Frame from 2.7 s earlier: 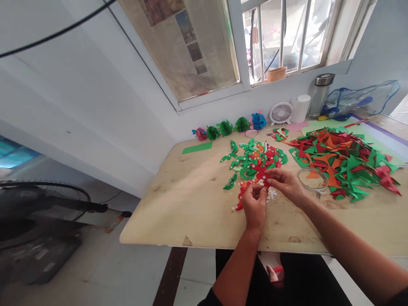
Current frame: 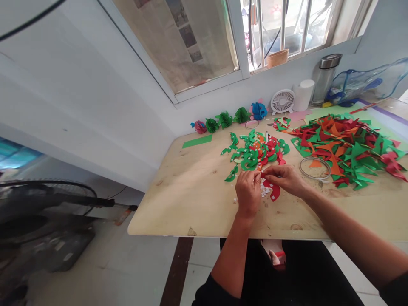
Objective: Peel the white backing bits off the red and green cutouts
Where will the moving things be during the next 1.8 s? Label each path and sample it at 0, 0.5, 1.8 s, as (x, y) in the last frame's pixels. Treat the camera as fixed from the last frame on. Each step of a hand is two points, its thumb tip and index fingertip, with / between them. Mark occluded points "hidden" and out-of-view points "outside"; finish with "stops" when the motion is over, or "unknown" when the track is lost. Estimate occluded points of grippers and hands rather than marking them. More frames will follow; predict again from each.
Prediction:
left hand: (260, 175)/(262, 175) (256, 173)/(259, 174) (269, 181)/(268, 184)

